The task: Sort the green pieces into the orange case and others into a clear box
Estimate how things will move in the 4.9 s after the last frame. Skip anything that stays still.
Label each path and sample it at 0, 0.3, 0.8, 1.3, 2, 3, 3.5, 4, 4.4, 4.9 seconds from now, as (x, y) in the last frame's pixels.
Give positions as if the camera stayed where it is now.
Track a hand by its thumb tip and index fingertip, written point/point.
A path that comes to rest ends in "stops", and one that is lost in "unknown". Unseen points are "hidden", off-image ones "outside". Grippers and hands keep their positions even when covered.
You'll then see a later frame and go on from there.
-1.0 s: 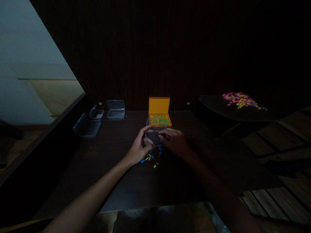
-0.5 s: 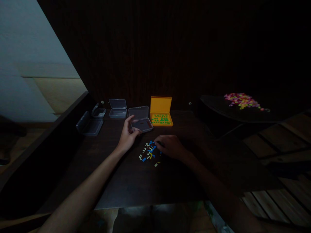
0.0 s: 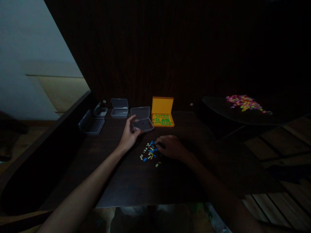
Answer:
clear plastic hinged box: (142, 121) (143, 121) (144, 122) (144, 122) (145, 123) (157, 132) (158, 136) (158, 136) (159, 137) (157, 134)
left hand: (141, 131)/(136, 116) (142, 132)/(137, 116) (143, 132)/(138, 117) (143, 132)/(138, 117) (143, 134)/(139, 117) (155, 143)/(152, 125) (158, 147)/(155, 128) (158, 148)/(156, 129) (160, 150)/(159, 131) (157, 147)/(155, 128)
right hand: (157, 146)/(155, 145) (155, 146)/(153, 146) (154, 146)/(151, 146) (154, 146)/(152, 147) (156, 143)/(155, 144) (160, 136)/(158, 139) (160, 138)/(159, 141) (161, 137)/(158, 139) (159, 139)/(157, 140) (161, 136)/(158, 135)

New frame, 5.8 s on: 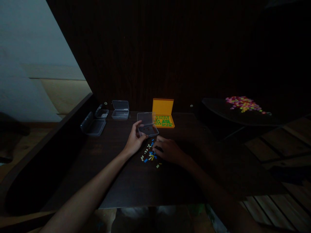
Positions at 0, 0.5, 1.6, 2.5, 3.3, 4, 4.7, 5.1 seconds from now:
clear plastic hinged box: (147, 126) (147, 126) (150, 128) (158, 134) (159, 135) (157, 133) (151, 128) (150, 127)
left hand: (147, 136)/(142, 122) (147, 136)/(142, 122) (149, 138)/(145, 123) (158, 145)/(154, 128) (158, 147)/(155, 129) (156, 145)/(153, 127) (149, 139)/(146, 123) (148, 138)/(145, 122)
right hand: (154, 150)/(153, 150) (157, 149)/(154, 147) (159, 140)/(159, 140) (163, 137)/(162, 139) (163, 140)/(161, 140) (167, 135)/(163, 135) (168, 144)/(165, 145) (168, 141)/(165, 141)

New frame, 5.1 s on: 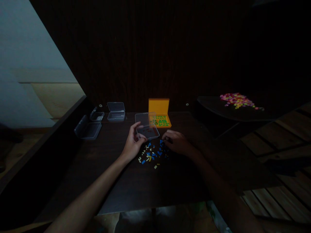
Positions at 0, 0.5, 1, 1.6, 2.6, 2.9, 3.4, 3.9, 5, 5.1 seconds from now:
clear plastic hinged box: (147, 127) (147, 128) (147, 128) (147, 128) (147, 128) (151, 131) (154, 134) (155, 135) (147, 128) (148, 128)
left hand: (145, 139)/(141, 123) (145, 138)/(141, 123) (146, 139)/(142, 123) (146, 139)/(142, 124) (146, 139)/(142, 124) (149, 142)/(145, 126) (155, 145)/(150, 128) (156, 146)/(151, 129) (146, 139)/(142, 124) (146, 139)/(142, 124)
right hand: (165, 141)/(162, 141) (163, 141)/(161, 141) (162, 143)/(162, 144) (161, 145)/(161, 146) (164, 138)/(160, 141) (167, 131)/(164, 133) (161, 135)/(158, 134) (162, 135)/(158, 133) (168, 142)/(166, 144) (168, 142)/(166, 144)

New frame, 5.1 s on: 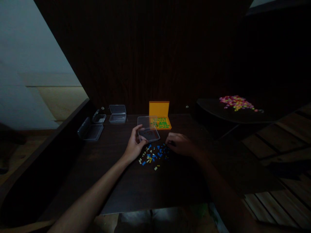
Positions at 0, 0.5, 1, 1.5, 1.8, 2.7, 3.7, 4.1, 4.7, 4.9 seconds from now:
clear plastic hinged box: (148, 130) (148, 130) (149, 131) (153, 133) (156, 136) stops
left hand: (146, 141)/(142, 126) (147, 141)/(143, 126) (147, 141)/(143, 126) (151, 144)/(147, 128) (154, 147)/(150, 130) stops
right hand: (169, 144)/(167, 146) (169, 146)/(167, 146) (170, 143)/(167, 144) (169, 132)/(168, 133) (166, 134)/(165, 133) (164, 137)/(162, 136) (164, 140)/(162, 139) stops

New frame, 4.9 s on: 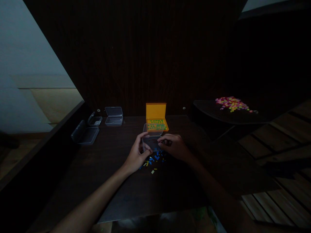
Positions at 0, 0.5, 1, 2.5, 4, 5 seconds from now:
left hand: (153, 150)/(148, 133) (153, 151)/(149, 133) (153, 151)/(149, 134) (148, 146)/(143, 131) (152, 151)/(148, 136) (155, 154)/(151, 136)
right hand: (159, 143)/(158, 143) (159, 144)/(157, 143) (159, 144)/(158, 142) (170, 144)/(168, 146) (162, 143)/(162, 144) (161, 148)/(160, 150)

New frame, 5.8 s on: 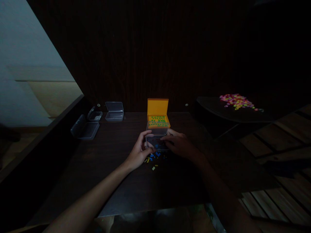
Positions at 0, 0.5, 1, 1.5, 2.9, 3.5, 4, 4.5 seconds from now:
clear plastic hinged box: (156, 138) (156, 136) (155, 137) (154, 135) (151, 133) (155, 136) (156, 137) (157, 139)
left hand: (155, 150)/(152, 132) (153, 148)/(149, 131) (153, 148)/(150, 131) (151, 147)/(148, 130) (149, 144)/(145, 128) (152, 147)/(149, 130) (154, 149)/(151, 132) (155, 150)/(152, 133)
right hand: (166, 142)/(160, 141) (168, 137)/(163, 138) (166, 142)/(160, 142) (170, 135)/(164, 133) (169, 157)/(170, 156) (166, 141)/(164, 141) (163, 143)/(161, 142) (162, 145)/(160, 144)

